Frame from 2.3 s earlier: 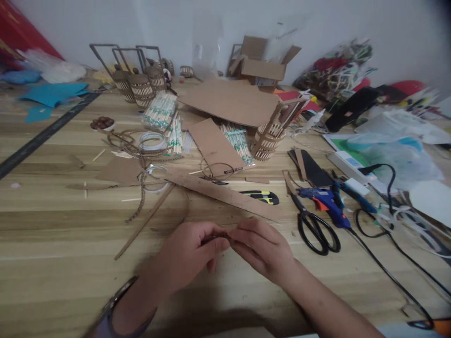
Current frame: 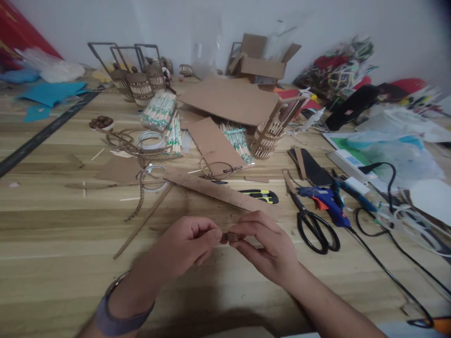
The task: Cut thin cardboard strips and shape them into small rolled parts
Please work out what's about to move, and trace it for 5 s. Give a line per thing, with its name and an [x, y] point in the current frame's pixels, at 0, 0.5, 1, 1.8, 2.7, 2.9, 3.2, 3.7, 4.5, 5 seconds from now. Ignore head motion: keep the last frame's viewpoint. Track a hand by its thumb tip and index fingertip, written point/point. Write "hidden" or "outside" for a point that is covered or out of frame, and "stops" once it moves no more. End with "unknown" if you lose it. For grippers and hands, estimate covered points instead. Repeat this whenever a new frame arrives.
small rolled brown cardboard strip: [227, 238] [223, 236] [217, 239] [230, 241] [229, 242] [230, 242] [226, 239] [214, 241] [215, 239] [218, 239]
left hand: [223, 228]/[216, 250] [222, 230]/[217, 253] [231, 241]/[230, 251] [225, 235]/[217, 256] [230, 244]/[236, 254] [225, 241]/[225, 258] [223, 238]/[218, 258] [228, 244]/[225, 256] [228, 240]/[226, 255] [232, 243]/[230, 252]

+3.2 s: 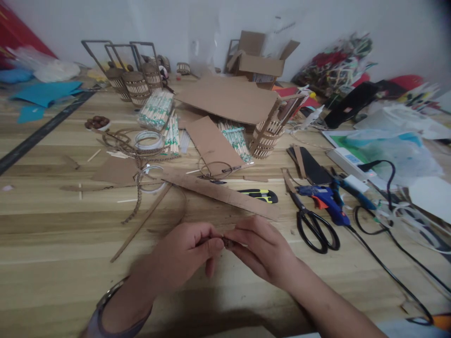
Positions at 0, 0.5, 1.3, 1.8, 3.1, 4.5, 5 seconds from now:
small rolled brown cardboard strip: [225, 241] [213, 243] [214, 241] [217, 241] [238, 251] [241, 250] [244, 248]
left hand: [222, 240]/[217, 260] [227, 246]/[224, 258] [227, 242]/[225, 257] [231, 245]/[229, 254] [237, 249]/[237, 247] [241, 245]/[238, 241] [242, 246]/[238, 254]
right hand: [233, 243]/[223, 236] [229, 246]/[220, 238] [231, 242]/[225, 240] [232, 245]/[225, 235] [241, 256]/[237, 244] [235, 251]/[231, 246] [235, 251]/[229, 244]

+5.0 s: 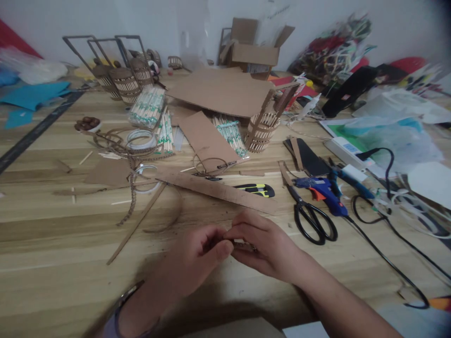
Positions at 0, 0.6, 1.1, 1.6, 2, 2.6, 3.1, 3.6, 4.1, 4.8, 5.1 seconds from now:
small rolled brown cardboard strip: [238, 245] [227, 239] [222, 232] [222, 234] [219, 231] [213, 236] [201, 232] [155, 230] [151, 228] [207, 259] [198, 240]
thin white tape roll: [146, 179] [146, 179] [146, 179] [146, 179] [146, 179] [146, 179] [146, 179] [146, 179] [136, 180] [209, 209] [212, 206]
left hand: [236, 243]/[233, 251] [229, 241]/[234, 238] [228, 240]/[235, 227] [229, 241]/[238, 228] [226, 235]/[229, 216] [220, 242]/[224, 231] [210, 239]/[215, 225] [163, 230]/[168, 224] [159, 226]/[165, 222] [209, 266]/[214, 252] [196, 243]/[212, 238]
right hand: [229, 249]/[223, 242] [230, 249]/[224, 231] [233, 235]/[229, 236] [231, 231]/[230, 236] [228, 228]/[229, 233] [224, 236]/[222, 240] [213, 231]/[210, 236] [150, 194]/[151, 197] [130, 180]/[133, 180] [223, 212]/[222, 212] [217, 238]/[216, 231]

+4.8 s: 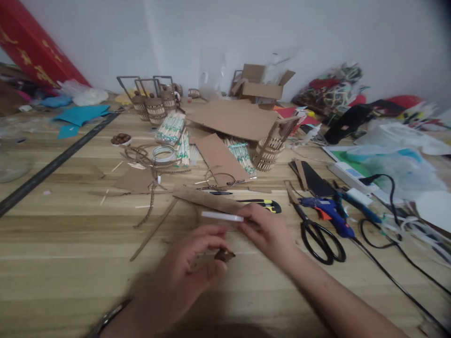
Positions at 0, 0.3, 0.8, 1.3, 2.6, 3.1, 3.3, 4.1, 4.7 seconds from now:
small rolled brown cardboard strip: [224, 255] [221, 234] [215, 261] [225, 273] [212, 228] [231, 251] [230, 252] [224, 241] [222, 234]
thin white tape roll: [223, 217] [229, 211] [237, 231] [240, 245] [232, 218] [218, 218] [217, 220] [208, 210] [216, 198]
short piece of white tape: hidden hidden hidden hidden hidden hidden hidden [261, 204] [238, 227]
left hand: [226, 260]/[229, 251] [220, 234]/[231, 235] [214, 275]/[227, 267] [230, 289]/[236, 287] [217, 230]/[219, 226] [232, 257]/[235, 249] [230, 258]/[233, 251] [224, 245]/[229, 238] [222, 240]/[228, 230]
right hand: [236, 219]/[234, 220] [231, 242]/[229, 236] [254, 214]/[246, 230] [238, 246]/[248, 254] [257, 209]/[234, 207] [243, 220]/[237, 200] [242, 224]/[234, 217] [257, 204]/[256, 206] [245, 227]/[243, 223]

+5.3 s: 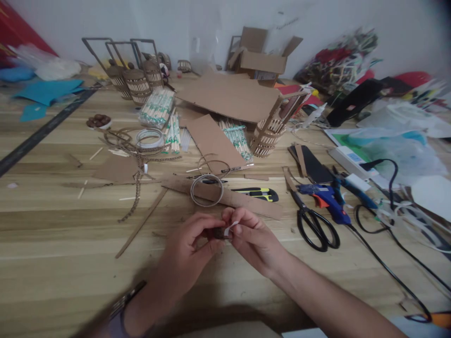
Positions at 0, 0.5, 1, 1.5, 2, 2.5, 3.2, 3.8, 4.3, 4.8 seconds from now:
small rolled brown cardboard strip: [218, 233] [218, 233] [218, 232] [219, 234] [222, 237] [218, 235] [218, 236] [221, 242] stops
short piece of white tape: [231, 227] [232, 228] [232, 230] [231, 230] [231, 231] [229, 233] [243, 224] [235, 231] [235, 234] [231, 237]
left hand: [221, 239]/[227, 227] [224, 239]/[225, 227] [224, 238]/[223, 228] [224, 239]/[229, 230] [223, 243]/[232, 235] [223, 239]/[225, 232] [226, 240]/[224, 232] [230, 245]/[224, 237] [229, 243]/[222, 239] [224, 242]/[229, 238]
right hand: [235, 230]/[237, 226] [238, 231]/[240, 228] [238, 234]/[240, 231] [236, 234]/[238, 229] [234, 233]/[237, 225] [233, 235]/[239, 232] [248, 225]/[249, 223] [235, 238]/[238, 230] stops

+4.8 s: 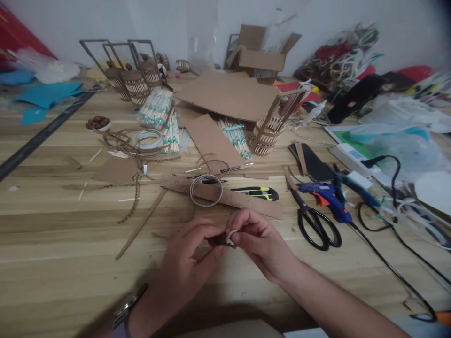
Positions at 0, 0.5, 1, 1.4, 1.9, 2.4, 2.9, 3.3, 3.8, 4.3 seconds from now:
short piece of white tape: [230, 238] [230, 239] [227, 236] [223, 233] [222, 230] [220, 232] [222, 231] [219, 231] [223, 236] [227, 241]
left hand: [223, 243]/[228, 238] [225, 245]/[229, 239] [218, 248]/[220, 236] [209, 246]/[213, 255] [213, 243]/[217, 255] [216, 251]/[218, 259] [215, 237]/[218, 231] [220, 237]/[221, 240] [222, 240]/[221, 243] [228, 246]/[223, 244]
right hand: [232, 238]/[237, 232] [230, 238]/[237, 236] [228, 239]/[233, 237] [224, 241]/[224, 233] [223, 237]/[226, 239] [225, 236]/[219, 237] [227, 235]/[224, 236] [226, 237]/[219, 237] [227, 243]/[209, 239] [225, 252]/[210, 235]

